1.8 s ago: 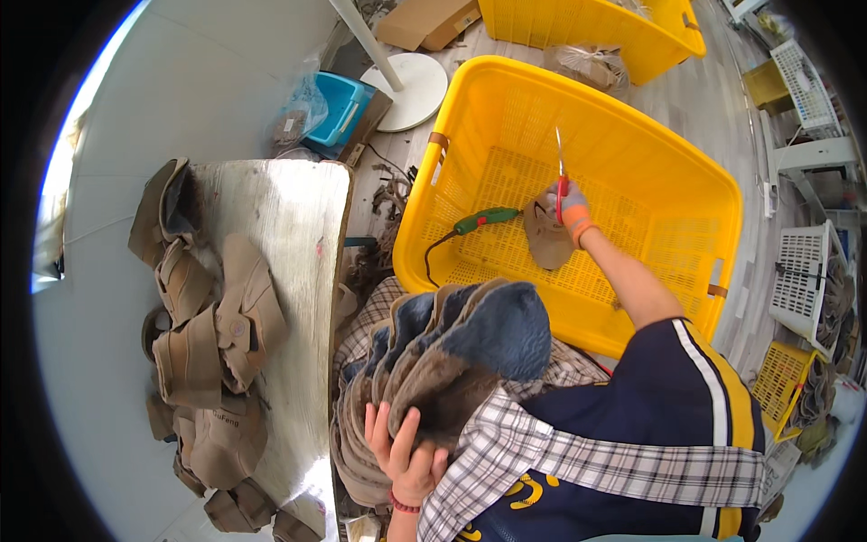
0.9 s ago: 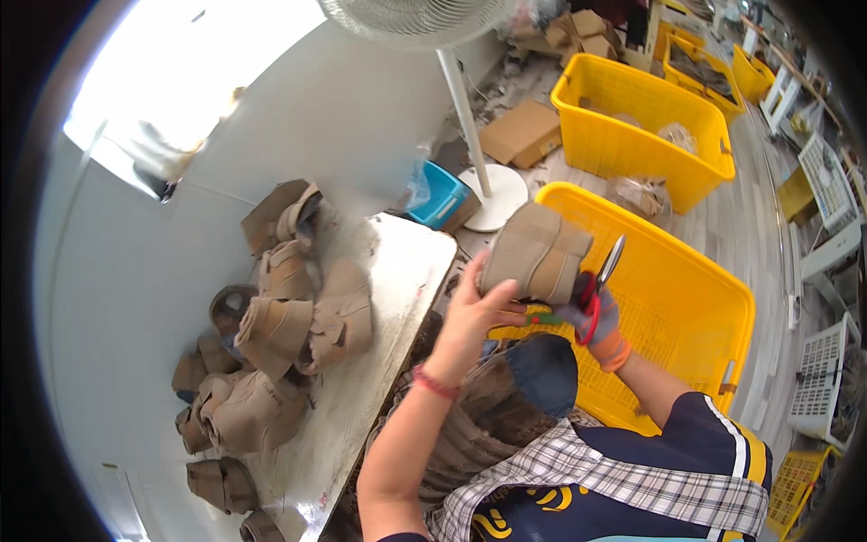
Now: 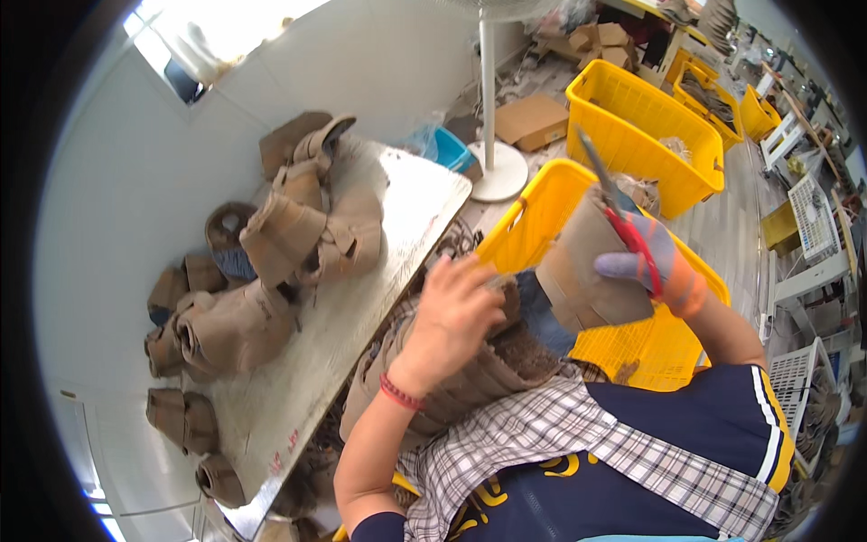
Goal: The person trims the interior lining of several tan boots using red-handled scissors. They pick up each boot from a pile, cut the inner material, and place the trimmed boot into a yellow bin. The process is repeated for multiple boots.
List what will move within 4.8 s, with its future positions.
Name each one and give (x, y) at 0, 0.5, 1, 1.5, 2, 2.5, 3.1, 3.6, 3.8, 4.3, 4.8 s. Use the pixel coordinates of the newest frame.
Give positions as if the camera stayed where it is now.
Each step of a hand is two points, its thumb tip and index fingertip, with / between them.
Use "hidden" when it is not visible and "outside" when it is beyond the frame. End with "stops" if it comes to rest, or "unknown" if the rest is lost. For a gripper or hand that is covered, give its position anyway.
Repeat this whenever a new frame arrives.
red-handled scissors: (616, 217) (513, 288) (507, 302) (484, 327) (531, 281) (541, 247) (342, 368) (337, 396) (333, 401) (364, 361) (360, 389)
stack of nested tan boots: (454, 373) (402, 376) (425, 373) (417, 393) (405, 390) (386, 406) stops
tan fur-lined boot: (589, 271) (519, 323) (516, 324) (484, 324) (483, 319) (481, 314) hidden hidden hidden hidden hidden
tan fur-lined boot: (282, 237) (282, 237) (282, 237) (282, 237) (282, 237) (229, 274) (343, 393) (346, 402) stops
left hand: (491, 314)/(493, 301) (468, 367)/(459, 360) (369, 433)/(372, 417) (396, 468)/(379, 439) (266, 340)/(254, 330) (191, 313)/(189, 297) (313, 458)/(314, 435) (318, 457)/(318, 434) stops
right hand: (592, 270)/(584, 243) (496, 335)/(486, 309) (497, 354)/(473, 327) (476, 361)/(449, 336) (537, 308)/(514, 295) (529, 270)/(520, 246) (359, 354)/(352, 337) (359, 365)/(355, 362) (370, 370)/(360, 363) (381, 382)/(400, 328) (377, 419)/(401, 352)

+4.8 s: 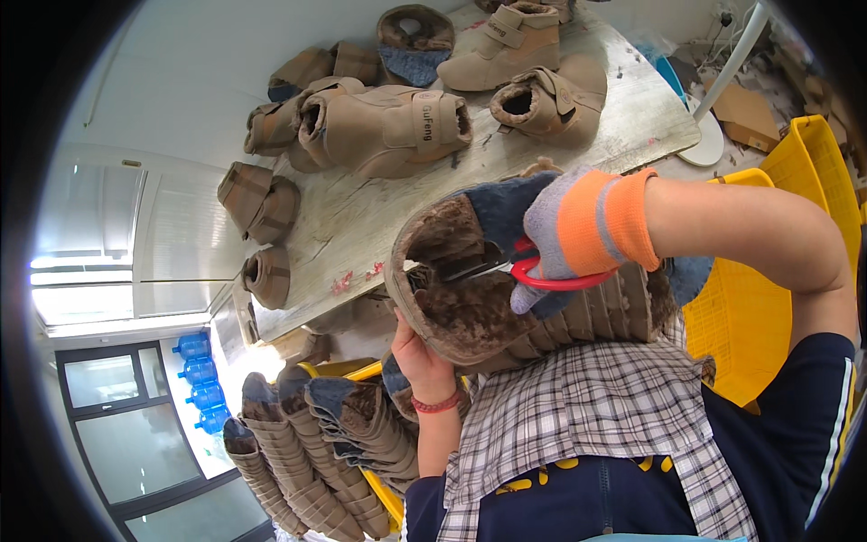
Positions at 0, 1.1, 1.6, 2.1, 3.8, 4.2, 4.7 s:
red-handled scissors: (512, 267) (516, 265) (566, 221) (656, 223) (660, 290) (688, 309) (653, 212)
stack of nested tan boots: (589, 314) (589, 314) (589, 314) (589, 314) (569, 288) (573, 294) (597, 315)
tan fur-lined boot: (467, 268) (478, 275) (481, 269) (582, 187) (662, 282) (672, 290) (682, 317)
tan fur-lined boot: (549, 106) (549, 106) (549, 106) (549, 106) (549, 106) (545, 109) (487, 169)
left hand: (399, 313)/(414, 289) (399, 309)/(415, 284) (397, 309)/(413, 283) (465, 232)/(492, 197) (601, 269)/(618, 249) (501, 136)/(496, 113) (399, 242)/(418, 219)
right hand: (518, 313)/(575, 251) (529, 310)/(582, 246) (583, 273)/(604, 216) (664, 250)/(674, 224) (629, 314)/(627, 283) (672, 329)/(668, 305) (672, 238)/(686, 198)

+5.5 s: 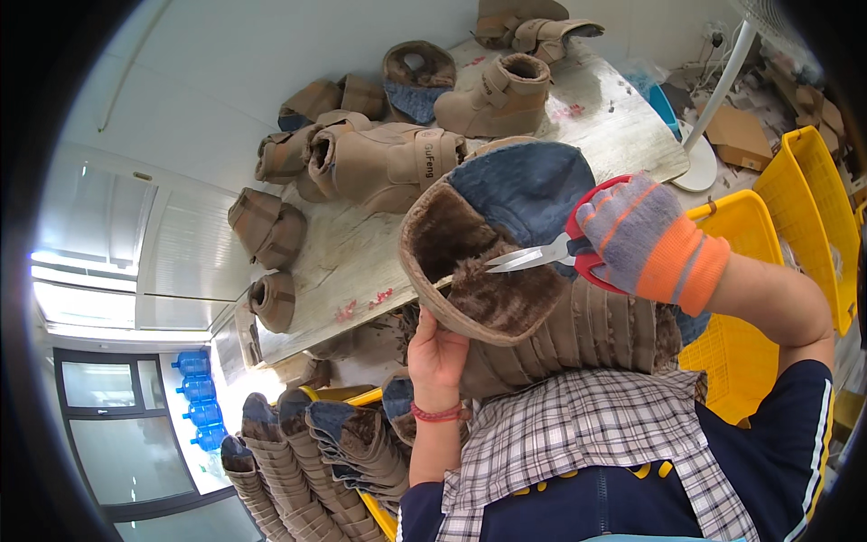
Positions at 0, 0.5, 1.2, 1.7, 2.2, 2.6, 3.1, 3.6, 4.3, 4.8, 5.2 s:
red-handled scissors: (562, 249) (557, 261) (555, 258) (751, 213) (686, 277) (673, 317) (712, 318) (753, 293) (598, 208) (525, 223) (517, 221)
stack of nested tan boots: (569, 339) (569, 339) (569, 339) (569, 339) (582, 304) (552, 310) (562, 325) (571, 323) stops
tan fur-lined boot: (494, 237) (504, 238) (520, 247) (715, 224) (682, 303) (673, 316) (687, 322) (690, 326) (690, 326) hidden hidden
tan fur-lined boot: (404, 176) (404, 176) (404, 176) (404, 176) (404, 176) (404, 176) (409, 185) (516, 213) (511, 228) (501, 234) (500, 233)
left hand: (422, 310)/(432, 285) (428, 309)/(439, 285) (437, 306)/(450, 283) (627, 229)/(637, 195) (623, 335)/(629, 326) (632, 332)/(643, 316) (389, 200)/(379, 191) (498, 244)/(498, 233) (427, 228)/(447, 224) (429, 235)/(447, 232) (431, 234)/(449, 231)
right hand: (584, 258)/(590, 231) (586, 260)/(593, 235) (589, 249)/(586, 231) (698, 237)/(711, 182) (659, 313)/(660, 278) (643, 328)/(641, 301) (708, 336)/(691, 315) (736, 307)/(738, 299) (619, 221)/(622, 199) (545, 218)/(559, 211) (545, 216)/(548, 207)

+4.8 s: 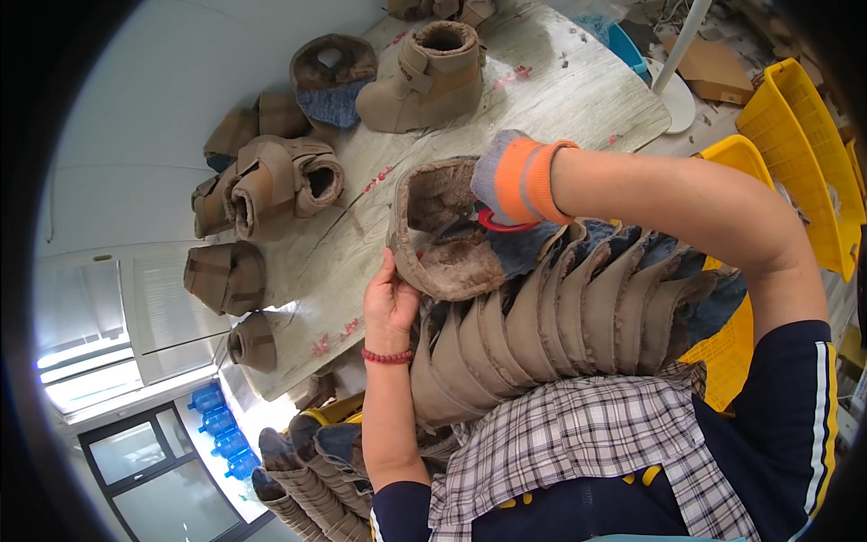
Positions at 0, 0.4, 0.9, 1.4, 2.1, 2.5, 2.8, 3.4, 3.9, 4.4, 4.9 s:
red-handled scissors: (481, 221) (472, 220) (474, 212) (480, 188) (456, 187) (477, 213) (475, 216) (481, 206) (495, 188) (569, 60) (745, 348)
stack of nested tan boots: (549, 325) (549, 325) (549, 325) (549, 325) (549, 325) (549, 325) (549, 325) (549, 325) (549, 325) (549, 325) (564, 296)
tan fur-lined boot: (461, 230) (459, 231) (458, 228) (465, 226) (463, 225) (460, 223) (460, 226) (463, 225) (468, 225) (622, 160) (720, 339)
left hand: (382, 250)/(402, 240) (383, 250)/(403, 240) (385, 249)/(405, 239) (385, 248)/(405, 237) (384, 247)/(403, 235) (387, 249)/(405, 236) (387, 250)/(408, 237) (388, 249)/(408, 237) (388, 250)/(409, 238) (472, 184)/(503, 138) (623, 314)/(654, 294)
right hand: (503, 211)/(519, 198) (503, 209)/(506, 196) (498, 230)/(515, 190) (505, 189)/(516, 166) (501, 180)/(499, 160) (503, 225)/(520, 190) (507, 213)/(512, 190) (506, 222)/(519, 185) (522, 199)/(536, 166) (527, 171)/(543, 126) (705, 350)/(727, 312)

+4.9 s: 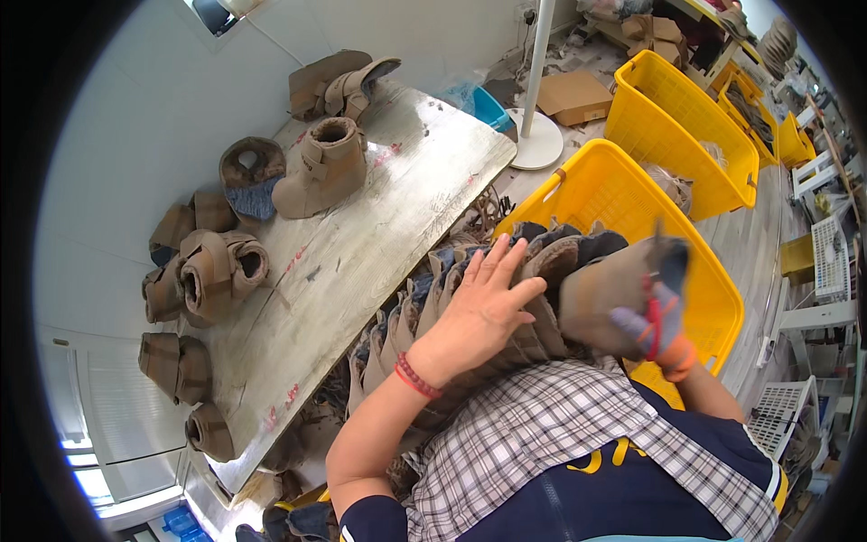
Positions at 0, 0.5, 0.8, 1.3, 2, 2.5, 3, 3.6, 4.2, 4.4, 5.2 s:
red-handled scissors: (654, 298) (597, 305) (573, 281) (513, 223) (436, 191) (513, 209) (455, 346) (434, 395) (422, 413) (422, 411) (466, 293)
stack of nested tan boots: (467, 318) (462, 346) (461, 347) (366, 340) (311, 296) (318, 278) stops
tan fur-lined boot: (616, 295) (592, 304) (589, 297) (496, 250) (400, 193) (406, 200) (406, 200) hidden hidden hidden hidden
tan fur-lined boot: (206, 275) (206, 275) (206, 275) (206, 275) (206, 275) (170, 296) (400, 392) (427, 401) (427, 404) (425, 403) (458, 302)
left hand: (523, 315)/(542, 286) (305, 432)/(310, 437) (374, 449)/(375, 430) (324, 486)/(294, 445) (221, 422)/(226, 429) (158, 334)/(160, 325) (363, 428)/(368, 415) (414, 435)/(409, 427) (418, 438)/(408, 431) (419, 436)/(408, 428) (424, 337)/(428, 317)
right hand: (615, 317)/(622, 278) (568, 344)/(554, 306) (555, 333)/(539, 295) (494, 310)/(438, 242) (436, 202)/(420, 204) (497, 226)/(492, 207) (481, 349)/(472, 324) (462, 382)/(465, 371) (465, 388)/(459, 388) (465, 389)/(459, 388) (441, 366)/(433, 309)

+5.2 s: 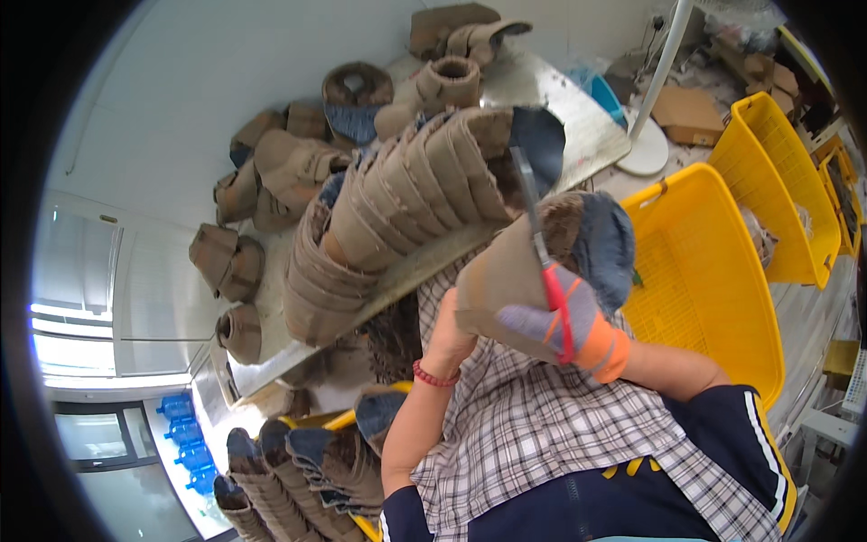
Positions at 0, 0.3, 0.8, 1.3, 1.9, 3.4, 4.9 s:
red-handled scissors: (546, 264) (590, 194) (527, 144) (602, 185) (628, 283) (470, 370) (613, 183)
stack of nested tan boots: (406, 203) (400, 202) (412, 206) (417, 204) (417, 204) (417, 204) (426, 197)
tan fur-lined boot: (535, 271) (588, 183) (521, 154) (544, 160) stops
tan fur-lined boot: (436, 89) (436, 89) (436, 89) (437, 95) (424, 323) (469, 382) (617, 165)
left hand: (490, 294)/(499, 277) (384, 182)/(363, 162) (401, 178)/(386, 159) (453, 83)/(418, 75) (365, 365)/(371, 353) (423, 395)/(427, 385) (398, 172)/(384, 163)
right hand: (503, 324)/(511, 270) (555, 201)/(567, 166) (496, 167)/(488, 147) (604, 196)/(574, 189) (600, 312)/(588, 264) (503, 358)/(501, 352) (587, 179)/(598, 154)

